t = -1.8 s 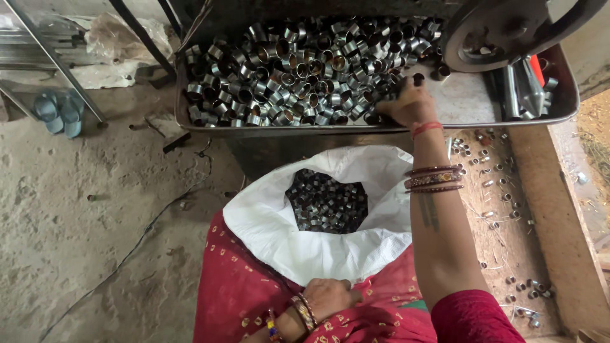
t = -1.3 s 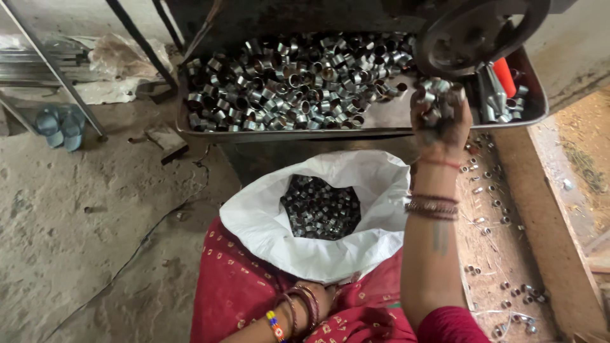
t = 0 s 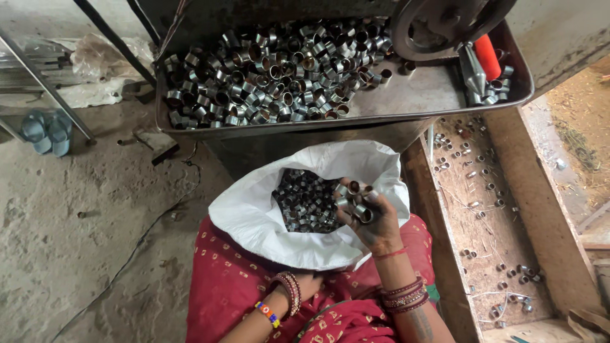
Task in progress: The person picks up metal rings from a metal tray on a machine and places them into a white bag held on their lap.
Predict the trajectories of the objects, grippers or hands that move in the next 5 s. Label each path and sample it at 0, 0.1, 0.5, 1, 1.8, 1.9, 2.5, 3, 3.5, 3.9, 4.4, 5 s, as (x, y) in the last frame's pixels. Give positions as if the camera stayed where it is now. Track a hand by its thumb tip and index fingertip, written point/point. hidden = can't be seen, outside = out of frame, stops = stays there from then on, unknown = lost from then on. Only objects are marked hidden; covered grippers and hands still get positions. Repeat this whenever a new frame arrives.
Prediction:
handful of shiny metal rings: (356, 201) (355, 201) (328, 201) hidden hidden hidden hidden hidden hidden hidden hidden hidden
single shiny metal ring: hidden hidden hidden (302, 273) hidden hidden hidden (331, 222) hidden hidden hidden hidden
handful of shiny metal rings: hidden hidden hidden hidden hidden hidden (366, 88) (372, 98) (318, 201) (324, 200) (310, 208) hidden
left hand: (324, 277)/(324, 265) (319, 275)/(323, 264) (303, 271)/(305, 255) (305, 282)/(300, 279) (315, 205)/(322, 210) (319, 203)/(326, 209) (381, 250)/(371, 234) (316, 192)/(338, 209) (298, 185)/(318, 185) (303, 186)/(325, 187) (326, 210)/(311, 205) (289, 101)/(280, 102)
right hand: (371, 193)/(348, 184) (372, 193)/(351, 183) (327, 212)/(323, 197) (367, 160)/(367, 146) (345, 104)/(386, 65) (340, 106)/(383, 65) (351, 110)/(371, 79) (364, 108)/(360, 93) (315, 197)/(313, 187) (361, 174)/(351, 165) (566, 147)/(548, 142) outside

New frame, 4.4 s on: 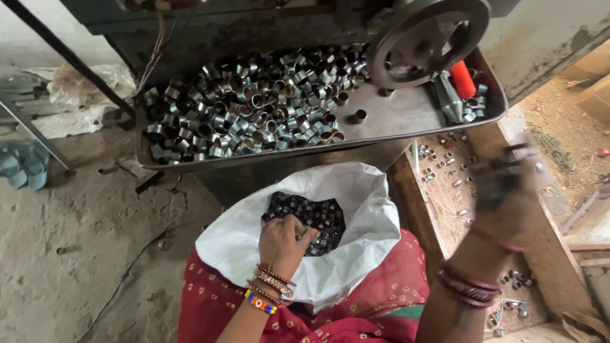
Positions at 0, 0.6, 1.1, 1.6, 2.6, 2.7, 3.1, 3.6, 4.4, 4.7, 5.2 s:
handful of shiny metal rings: hidden hidden hidden hidden hidden (340, 98) (359, 110) (344, 180) (318, 231) (346, 237) (343, 232)
handful of shiny metal rings: hidden hidden hidden hidden hidden hidden (257, 107) (295, 194) (297, 225) (275, 221) hidden
left hand: (315, 232)/(300, 229) (270, 130)/(261, 131) (260, 128)/(256, 124) (260, 132)/(255, 126) (279, 124)/(270, 118) (276, 117)/(271, 114) (278, 118)/(278, 110) (281, 191)/(291, 185) (285, 209)/(295, 214) (270, 199)/(282, 210) (331, 218)/(327, 208)
right hand: (538, 158)/(521, 153) outside (422, 65)/(427, 56) (276, 109)/(294, 64) (308, 107)/(341, 91) (316, 99)/(348, 89) (377, 72)/(361, 81) (371, 148)/(342, 162) (337, 210)/(325, 216) (360, 217)/(350, 225) (360, 212)/(350, 216)

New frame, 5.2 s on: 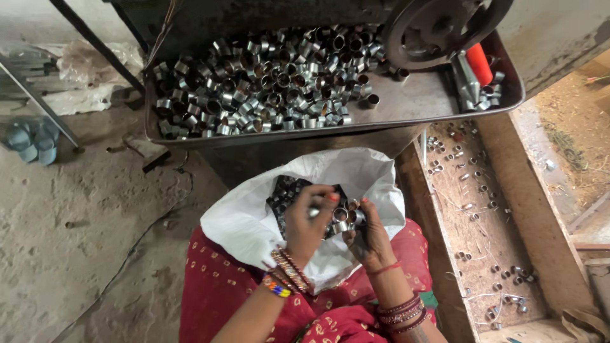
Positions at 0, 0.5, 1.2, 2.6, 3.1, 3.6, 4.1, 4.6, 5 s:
handful of shiny metal rings: (347, 218) (329, 219) (327, 225) (342, 216) (326, 221) (304, 236) (299, 234) (294, 230) (302, 229)
handful of shiny metal rings: hidden hidden hidden hidden hidden hidden (349, 99) (399, 93) (340, 173)
left hand: (338, 201)/(334, 192) (323, 229)/(324, 219) (323, 237)/(327, 230) (291, 210)/(300, 204) (298, 211)/(312, 219) (299, 217)/(307, 214) (293, 216)/(306, 216) (286, 205)/(305, 206) (296, 202)/(314, 202)
right hand: (366, 198)/(355, 202) (333, 213)/(329, 213) (334, 212)/(330, 214) (355, 195)/(332, 197) (346, 201)/(318, 198) (361, 117)/(378, 95) (331, 116)/(352, 88) (412, 73)/(404, 76) (344, 164)/(339, 162)

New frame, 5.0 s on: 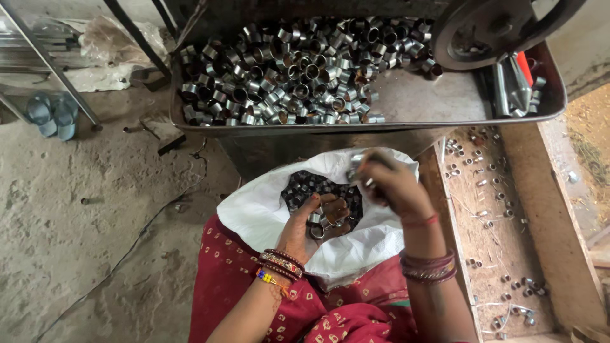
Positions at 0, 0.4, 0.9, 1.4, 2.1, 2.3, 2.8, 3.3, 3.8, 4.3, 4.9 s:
handful of shiny metal rings: (362, 171) (353, 194) (326, 213) (322, 228) (316, 224) (317, 224) (324, 219) (335, 226) hidden hidden hidden
handful of shiny metal rings: hidden hidden hidden hidden (376, 92) (390, 93) (399, 143) (366, 187) (365, 204) (329, 226) (317, 225)
left hand: (314, 197)/(331, 198) (333, 212)/(336, 209) (309, 199)/(331, 201) (316, 204)/(329, 207) (308, 201)/(327, 202) (315, 208)/(326, 200) (319, 200)/(335, 193) (335, 208)/(346, 207) (320, 204)/(331, 204) (319, 210)/(335, 213) (309, 206)/(323, 217)
right hand: (367, 163)/(362, 160) (354, 193)/(351, 193) (335, 208)/(332, 206) (338, 129)/(367, 82) (364, 95)/(393, 76) (393, 77)/(391, 76) (412, 122)/(397, 120) (371, 188)/(366, 178) (365, 208)/(362, 198) (331, 226)/(330, 220) (347, 114)/(362, 76)

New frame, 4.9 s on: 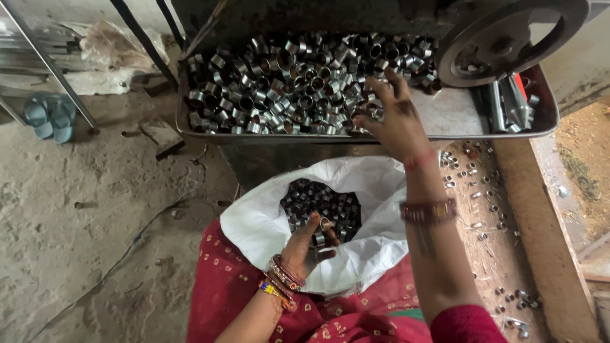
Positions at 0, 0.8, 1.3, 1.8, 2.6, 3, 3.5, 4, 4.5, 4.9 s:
handful of shiny metal rings: hidden (398, 110) (326, 215) (356, 210) (319, 237) (317, 241) (314, 226) hidden hidden hidden
handful of shiny metal rings: hidden hidden hidden hidden hidden (367, 108) (393, 126) (328, 232) hidden hidden
left hand: (314, 215)/(327, 226) (310, 213)/(327, 214) (308, 206)/(326, 206) (316, 209)/(320, 206) (316, 219)/(325, 213) (317, 224)/(325, 220) (305, 206)/(324, 205) (324, 216)/(333, 213) (332, 235)/(329, 231) (331, 231)/(330, 234)
right hand: (355, 125)/(370, 89) (390, 106)/(390, 100) (318, 221)/(317, 201) (362, 203)/(345, 193) (365, 122)/(374, 96) (351, 128)/(375, 93) (389, 119)/(389, 115) (341, 168)/(343, 153) (311, 134)/(341, 80) (366, 136)/(376, 100)

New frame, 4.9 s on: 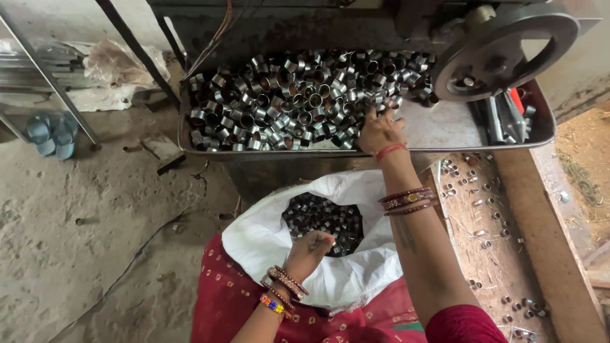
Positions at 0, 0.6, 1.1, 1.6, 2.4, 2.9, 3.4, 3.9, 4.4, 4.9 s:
handful of shiny metal rings: (379, 111) (395, 117) (321, 212) (345, 223) (327, 245) (369, 230) (343, 233) (332, 241) (319, 241) (320, 248)
left hand: (331, 238)/(331, 240) (311, 218)/(324, 222) (309, 205)/(323, 199) (313, 208)/(330, 209) (305, 209)/(318, 211) (313, 211)/(328, 210) (321, 218)/(341, 224) (322, 217)/(339, 218) (314, 220)/(325, 223) (320, 232)/(326, 232)
right hand: (363, 142)/(373, 106) (397, 109)/(403, 92) (314, 226)/(320, 211) (360, 213)/(359, 212) (334, 242)/(322, 236) (381, 218)/(368, 207) (360, 223)/(351, 211) (386, 213)/(377, 200) (349, 187)/(355, 167) (346, 129)/(357, 100)

